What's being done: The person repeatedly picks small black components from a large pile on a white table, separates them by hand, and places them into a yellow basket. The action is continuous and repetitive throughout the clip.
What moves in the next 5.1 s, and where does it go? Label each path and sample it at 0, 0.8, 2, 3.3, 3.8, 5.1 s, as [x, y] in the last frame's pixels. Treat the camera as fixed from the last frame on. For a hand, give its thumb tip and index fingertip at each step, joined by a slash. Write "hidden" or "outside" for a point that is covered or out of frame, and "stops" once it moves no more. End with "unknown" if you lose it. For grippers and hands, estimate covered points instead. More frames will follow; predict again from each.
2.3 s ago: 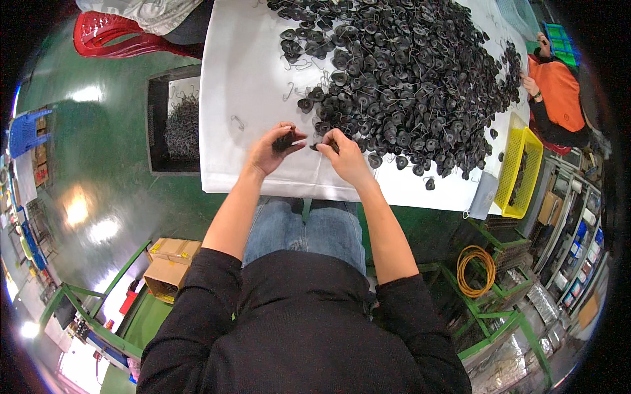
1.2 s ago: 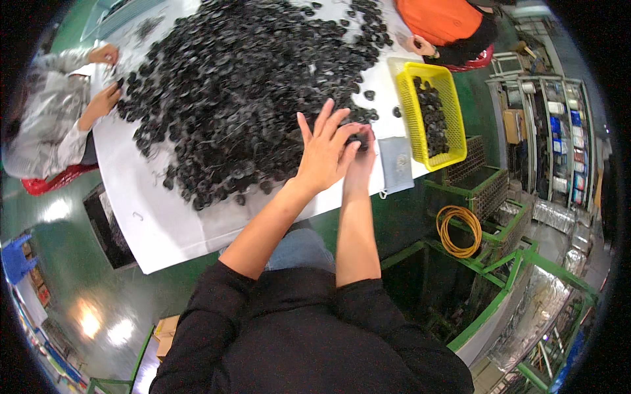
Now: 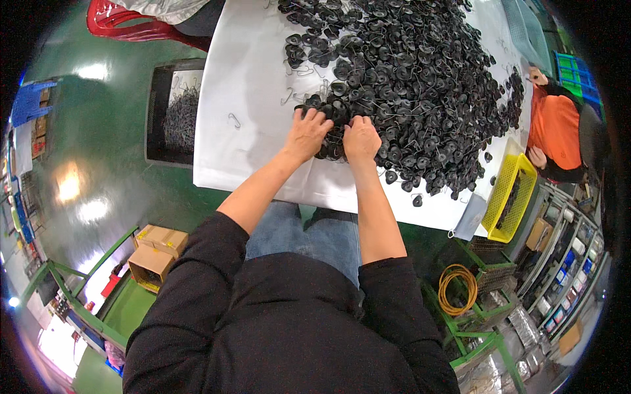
handful of black discs: hidden hidden [270, 102] [256, 106] [252, 118] [242, 119]
left hand: [319, 133]/[326, 126] [306, 111]/[304, 102] [272, 98]/[272, 91] [253, 105]/[257, 104] [262, 102]/[262, 104] [265, 117]/[261, 120]
right hand: [343, 125]/[351, 122] [330, 133]/[330, 126] [288, 114]/[300, 101] [313, 131]/[319, 122] [303, 117]/[317, 114] [292, 135]/[298, 131]

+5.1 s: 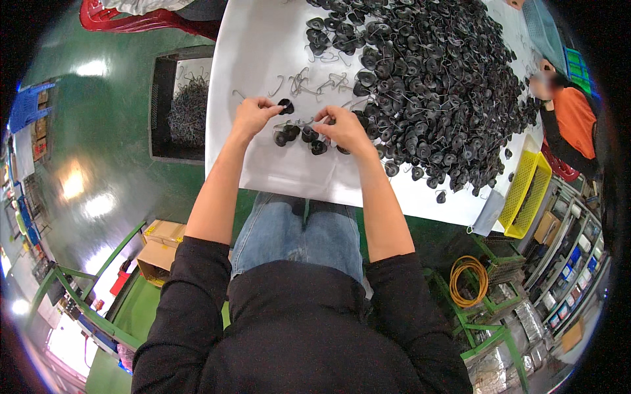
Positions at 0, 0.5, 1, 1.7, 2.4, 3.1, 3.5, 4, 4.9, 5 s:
handful of black discs: [258, 110] [247, 119] [239, 127] [257, 138] [283, 136] [277, 122] [267, 145] [294, 144] [339, 128] [336, 128]
small black disc: [318, 147] [318, 147] [318, 147] [318, 147] [318, 147] [318, 147] [317, 134] [314, 139] hidden hidden
left hand: [284, 108]/[279, 111] [263, 115]/[258, 119] [237, 116]/[239, 115] [276, 143]/[269, 139] [291, 108]/[302, 117] [288, 105]/[293, 107] [280, 117]/[286, 129] [310, 121]/[317, 126] [356, 126]/[354, 121] [357, 127]/[353, 124]
right hand: [315, 128]/[320, 123] [307, 123]/[314, 121] [304, 124]/[312, 120] [319, 127]/[323, 126] [311, 110]/[316, 108] [328, 125]/[338, 123] [325, 141]/[330, 139] [325, 142]/[330, 149] [361, 128]/[362, 130] [365, 128]/[365, 130]

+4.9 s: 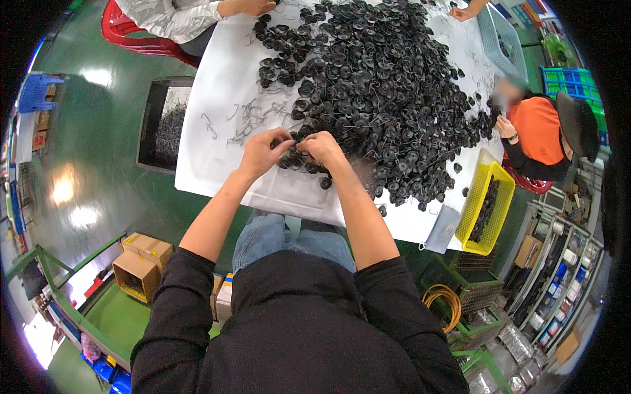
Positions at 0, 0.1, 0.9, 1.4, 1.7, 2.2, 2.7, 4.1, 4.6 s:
handful of black discs: [274, 144] [271, 144] [245, 126] [371, 166] [465, 215] hidden hidden hidden hidden
bunch of wire hooks: [252, 116] [252, 116] [252, 116] [252, 116] [252, 116] [252, 116] [250, 120] [200, 140] [189, 146]
left hand: [288, 143]/[287, 139] [288, 143]/[286, 141] [264, 123]/[264, 121] [387, 155]/[385, 161] [475, 214]/[473, 214] [431, 185]/[438, 178] [276, 134]/[276, 118] [242, 142]/[246, 129] [189, 133]/[186, 122]
right hand: [297, 147]/[300, 149] [300, 146]/[302, 148] [289, 142]/[293, 145] [410, 191]/[407, 193] [471, 222]/[468, 224] [471, 211]/[481, 209] [301, 136]/[298, 121] [311, 126]/[308, 120] [295, 117]/[292, 114]

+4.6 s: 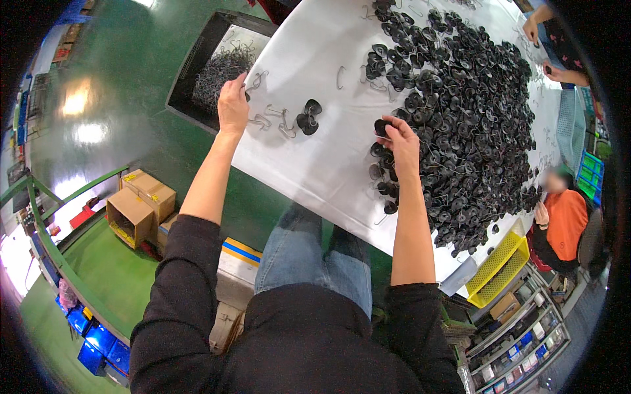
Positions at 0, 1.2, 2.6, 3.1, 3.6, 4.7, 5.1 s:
handful of black discs: [383, 128] [361, 114] [311, 113] [320, 105] [357, 155] [391, 154] [442, 202]
left hand: [247, 90]/[247, 75] [303, 95]/[301, 94] [282, 106]/[282, 106] [270, 107]/[273, 108] [324, 105]/[309, 103] [342, 99]/[347, 75] [212, 80]/[201, 69]
right hand: [389, 126]/[384, 119] [351, 106]/[349, 105] [300, 122]/[303, 111] [308, 112]/[322, 102] [357, 141]/[348, 137] [400, 137]/[392, 132] [452, 185]/[448, 181]

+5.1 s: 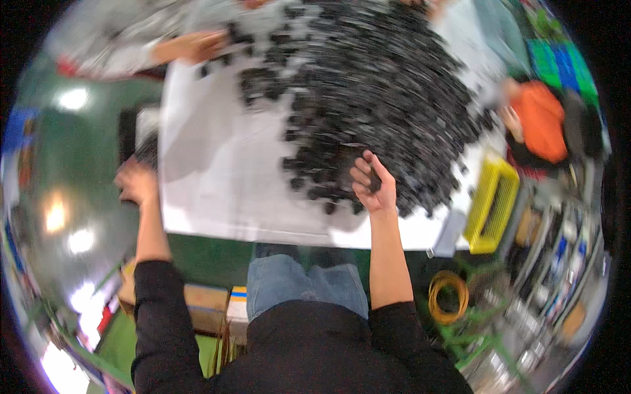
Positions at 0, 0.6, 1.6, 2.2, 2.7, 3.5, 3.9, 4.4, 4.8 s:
handful of black discs: [374, 179] [485, 222] hidden hidden hidden hidden hidden hidden hidden
left hand: [143, 168]/[132, 163] [308, 162]/[309, 146] [262, 144]/[261, 141] [264, 156]/[260, 147] [252, 164]/[250, 156] [242, 150]/[240, 148] [267, 124]/[262, 114] [277, 123]/[275, 116] [296, 115]/[288, 113]
right hand: [376, 157]/[369, 156] [494, 215]/[489, 219] [321, 154]/[324, 147] [303, 132]/[306, 130] [290, 125]/[295, 126] [291, 126]/[290, 123] [291, 131]/[291, 127] [301, 161]/[305, 157] [316, 172]/[319, 168]

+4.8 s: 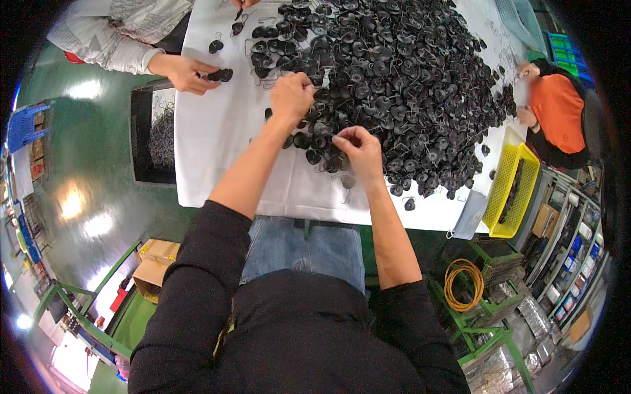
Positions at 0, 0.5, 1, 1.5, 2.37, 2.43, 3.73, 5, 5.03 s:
left hand: [314, 86]/[305, 85] [267, 109]/[268, 111] [270, 126]/[268, 119] [303, 122]/[297, 119] [295, 134]/[290, 130] [291, 131]/[286, 128] [291, 121]/[287, 113] [280, 112]/[266, 114] [283, 113]/[270, 112]
right hand: [335, 144]/[338, 140] [326, 145]/[329, 145] [306, 93]/[314, 90] [339, 122]/[344, 123] [326, 122]/[333, 131] [322, 124]/[330, 130] [328, 117]/[330, 126] [304, 123]/[312, 115] [310, 117]/[317, 112]

